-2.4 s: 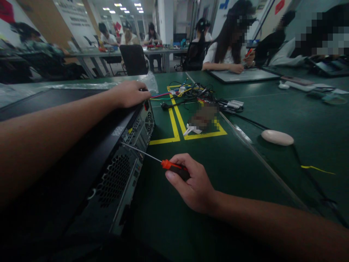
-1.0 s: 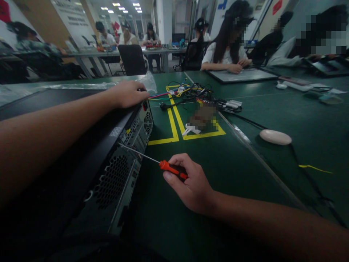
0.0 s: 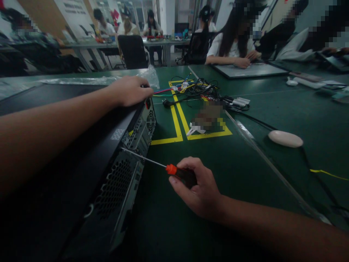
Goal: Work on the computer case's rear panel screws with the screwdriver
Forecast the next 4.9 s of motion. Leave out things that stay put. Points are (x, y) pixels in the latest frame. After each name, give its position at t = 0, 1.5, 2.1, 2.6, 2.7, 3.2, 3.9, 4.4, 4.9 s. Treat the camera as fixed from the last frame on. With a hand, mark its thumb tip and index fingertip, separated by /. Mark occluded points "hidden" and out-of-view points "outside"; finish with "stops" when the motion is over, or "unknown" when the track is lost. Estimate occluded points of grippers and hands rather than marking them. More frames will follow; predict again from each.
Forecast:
right hand: (174, 178)/(177, 172) (168, 175)/(170, 169) (164, 180)/(165, 178) (164, 178)/(166, 175) (165, 177)/(167, 174) (171, 175)/(178, 168) (174, 167)/(172, 168) (173, 170)/(178, 168) (175, 167)/(173, 167)

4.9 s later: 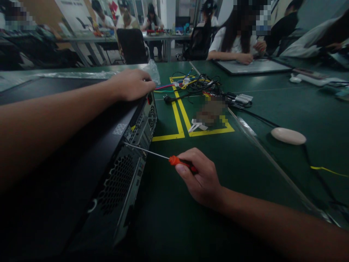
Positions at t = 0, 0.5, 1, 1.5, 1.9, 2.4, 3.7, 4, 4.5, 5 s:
right hand: (179, 163)/(177, 163) (176, 167)/(180, 164) (175, 169)/(178, 166) (174, 169)/(176, 164) (173, 170)/(178, 166) (173, 170)/(177, 166) (170, 174)/(177, 165) (172, 170)/(175, 166) stops

